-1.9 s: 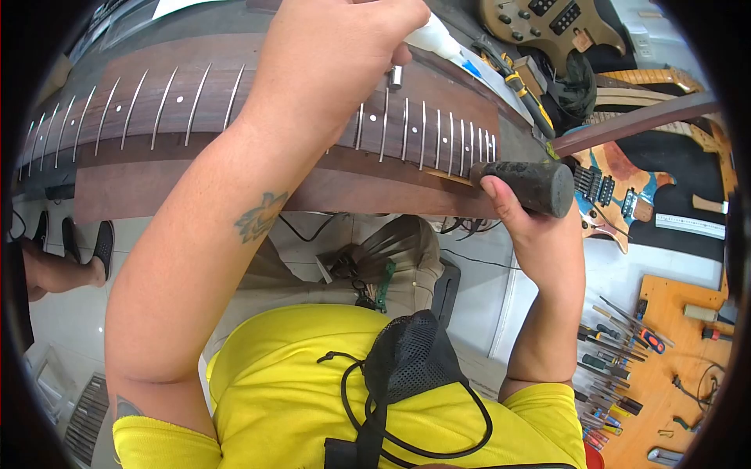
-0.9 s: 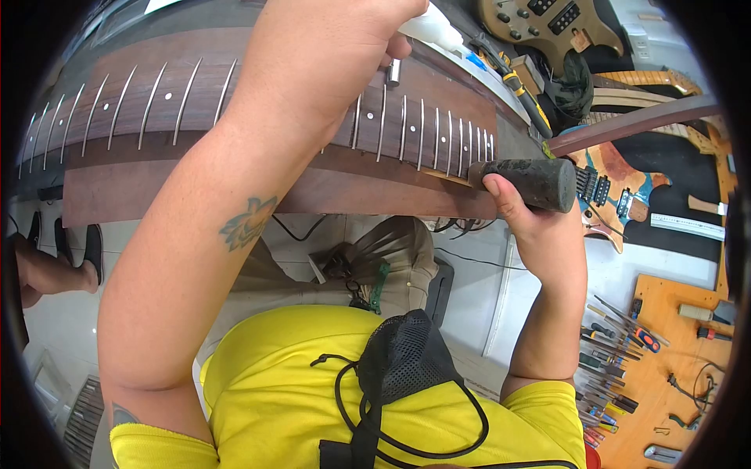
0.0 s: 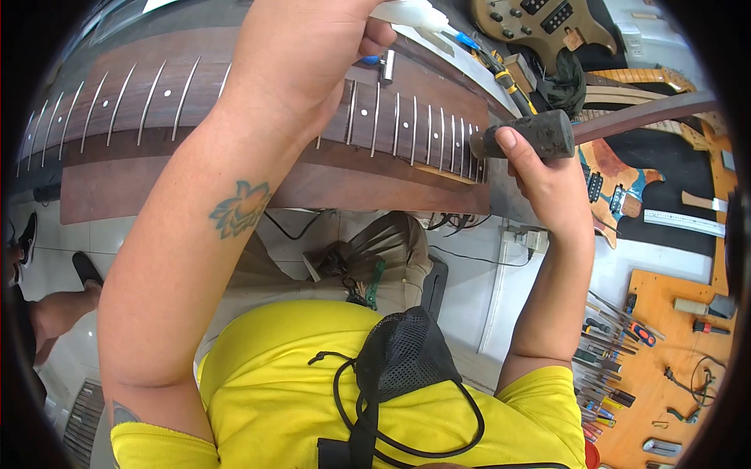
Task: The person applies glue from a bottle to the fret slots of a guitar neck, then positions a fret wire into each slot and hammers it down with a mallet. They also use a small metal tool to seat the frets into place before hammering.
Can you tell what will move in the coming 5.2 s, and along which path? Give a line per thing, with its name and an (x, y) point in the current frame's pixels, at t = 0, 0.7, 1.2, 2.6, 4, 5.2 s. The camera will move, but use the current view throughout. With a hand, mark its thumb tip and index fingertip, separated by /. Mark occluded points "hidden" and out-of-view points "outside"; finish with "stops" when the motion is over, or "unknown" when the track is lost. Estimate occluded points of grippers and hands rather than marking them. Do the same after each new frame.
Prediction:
white glue bottle with blue nozzle: (408, 13) (403, 15) (416, 11) (433, 55) outside (403, 18)
black mallet: (528, 137) (514, 109) (517, 106) (553, 158) (523, 121) (554, 111)
left hand: outside outside outside (445, 37)/(434, 20) outside outside
right hand: (497, 131)/(504, 142) (486, 109)/(497, 121) (485, 113)/(496, 122) (538, 144)/(525, 158) (498, 113)/(503, 122) (529, 96)/(528, 119)

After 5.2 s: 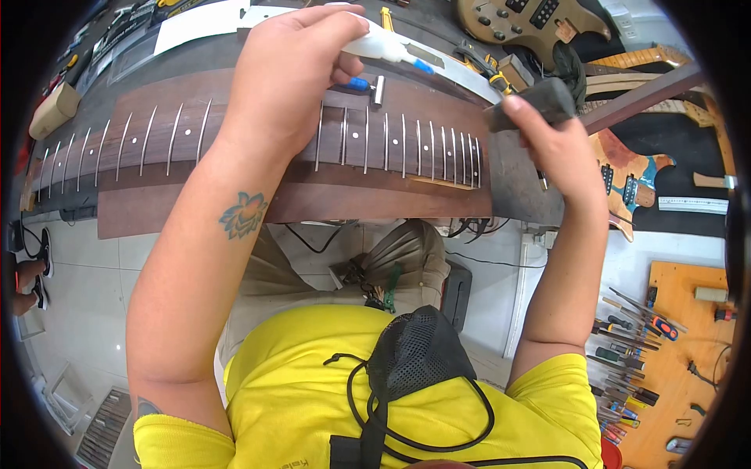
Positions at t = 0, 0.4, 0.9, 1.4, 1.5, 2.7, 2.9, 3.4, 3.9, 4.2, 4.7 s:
white glue bottle with blue nozzle: (375, 45) (409, 75) (408, 75) (410, 76) (411, 76) (383, 41) (368, 32) (358, 26) (350, 21) (356, 19) (343, 14)
black mallet: (535, 107) (561, 145) (557, 157) (548, 157) (547, 156) (530, 129) (505, 117) (501, 112) (503, 110) stops
left hand: (363, 19)/(368, 18) (412, 65)/(403, 42) (418, 66)/(407, 41) (418, 66)/(410, 41) (419, 67)/(411, 41) (381, 26)/(374, 15) (351, 8)/(353, 5) (340, 7)/(346, 6) (328, 2)/(338, 3) (330, 2)/outside outside
right hand: (507, 96)/(513, 119) (544, 129)/(544, 158) (539, 145)/(538, 167) (527, 149)/(527, 161) (525, 149)/(527, 162) (507, 123)/(509, 130) (475, 117)/(485, 122) (466, 121)/(480, 118) (467, 122)/(480, 115) (475, 120)/(483, 108) (463, 111)/(469, 94)

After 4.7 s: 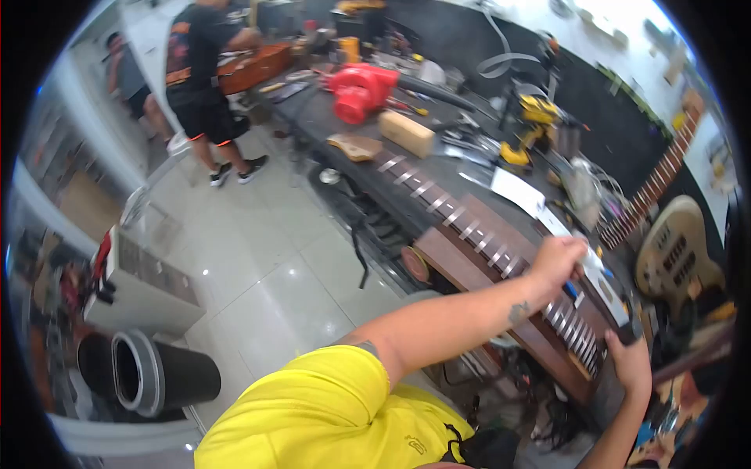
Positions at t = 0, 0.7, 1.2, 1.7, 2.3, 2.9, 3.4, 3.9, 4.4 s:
white glue bottle with blue nozzle: (588, 256) (585, 256) (585, 257) (585, 256) (586, 257) (587, 259) (596, 310) (594, 291) hidden
black mallet: (627, 334) (626, 331) (624, 332) (625, 332) (625, 332) (622, 353) (635, 387) (631, 389) (609, 374)
left hand: (584, 242)/(591, 244) (584, 241)/(587, 238) (584, 242)/(587, 240) (584, 245)/(587, 244) (583, 244)/(588, 243) (586, 245)/(589, 245) (603, 306)/(606, 296) (600, 280)/(601, 275) (594, 256)/(595, 261)
right hand: (608, 327)/(614, 321) (609, 332)/(614, 332) (607, 333)/(613, 333) (608, 331)/(615, 339) (607, 331)/(614, 339) (608, 346)/(612, 353) (626, 372)/(628, 380) (628, 375)/(622, 380) (596, 367)/(600, 371)

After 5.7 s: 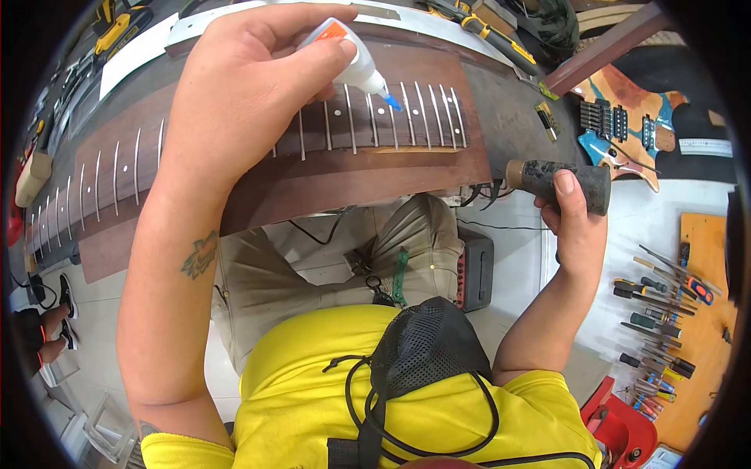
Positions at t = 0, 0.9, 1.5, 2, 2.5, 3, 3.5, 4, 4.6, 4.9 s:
white glue bottle with blue nozzle: (350, 59) (347, 57) (335, 38) (344, 53) (323, 30) (295, 19) (404, 7) (423, 25) (436, 44) (443, 45)
black mallet: (561, 184) (544, 189) (542, 191) (541, 193) (539, 195) (571, 137) (503, 123) (509, 124) stops
left hand: (365, 39)/(360, 30) (351, 41)/(349, 16) (337, 21)/(324, 1) (347, 36)/(340, 13) (322, 11)/outside outside outside (434, 0)/(433, 3) (447, 25)/(445, 20) (453, 31)/(452, 20)
right hand: (561, 163)/(551, 170) (537, 177)/(529, 180) (532, 178)/(527, 186) (531, 180)/(526, 191) (532, 184)/(525, 182) (552, 129)/(546, 125) (488, 117)/(519, 127) (495, 114)/(528, 114) stops

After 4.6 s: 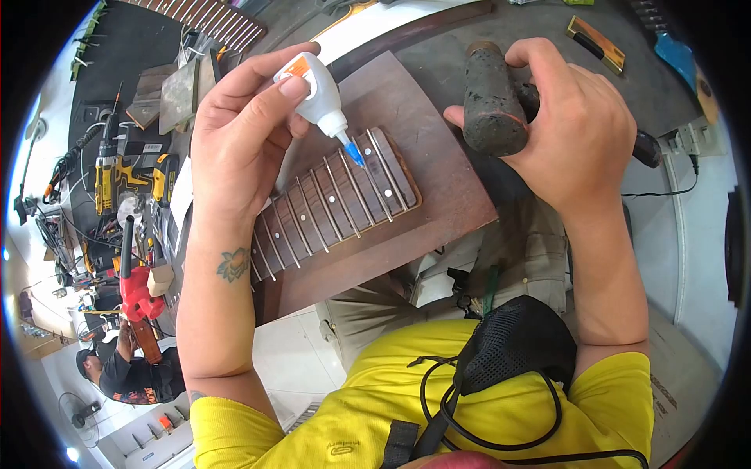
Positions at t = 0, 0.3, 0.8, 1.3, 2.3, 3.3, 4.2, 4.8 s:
white glue bottle with blue nozzle: (315, 93) (315, 91) (311, 89) (306, 84) (285, 67) (289, 84) (297, 104) (283, 93)
left hand: (287, 77)/(309, 49) (294, 79)/(308, 46) (284, 76)/(305, 45) (281, 74)/(301, 42) (264, 53)/(278, 28) (255, 71)/(283, 43) (267, 92)/(291, 57) (255, 78)/(278, 47)

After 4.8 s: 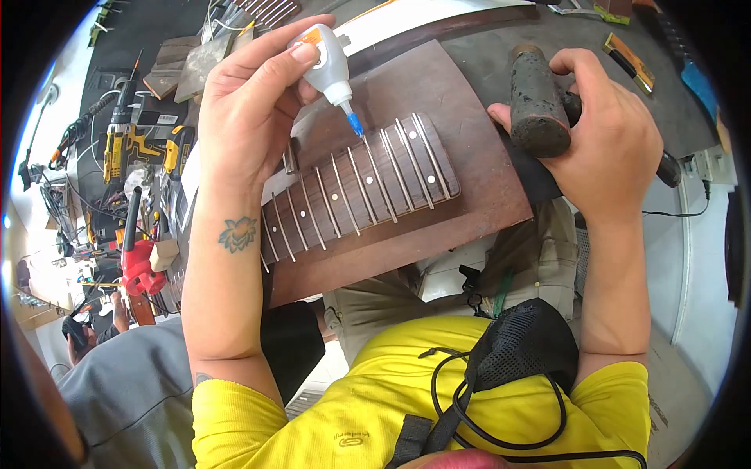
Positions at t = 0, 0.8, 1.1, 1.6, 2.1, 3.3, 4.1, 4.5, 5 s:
white glue bottle with blue nozzle: (325, 66) (302, 51) (295, 45) (182, 106) (184, 183) (202, 183) (190, 203) stops
black mallet: (537, 103) (536, 102) (536, 102) (536, 99) (297, 116) (613, 72) hidden hidden (349, 190)
blue-handled metal fret setting tool: (289, 157) (289, 157) (289, 157) (289, 157) (289, 157) (289, 157) (250, 134) (330, 202) (345, 208)
left hand: (299, 46)/(324, 19) (280, 35)/(301, 13) (276, 25)/(296, 6) (163, 97)/(192, 73) (170, 176)/(181, 153) (213, 186)/(200, 165) (226, 159)/(219, 147) (280, 244)/(270, 220) (293, 245)/(287, 225)

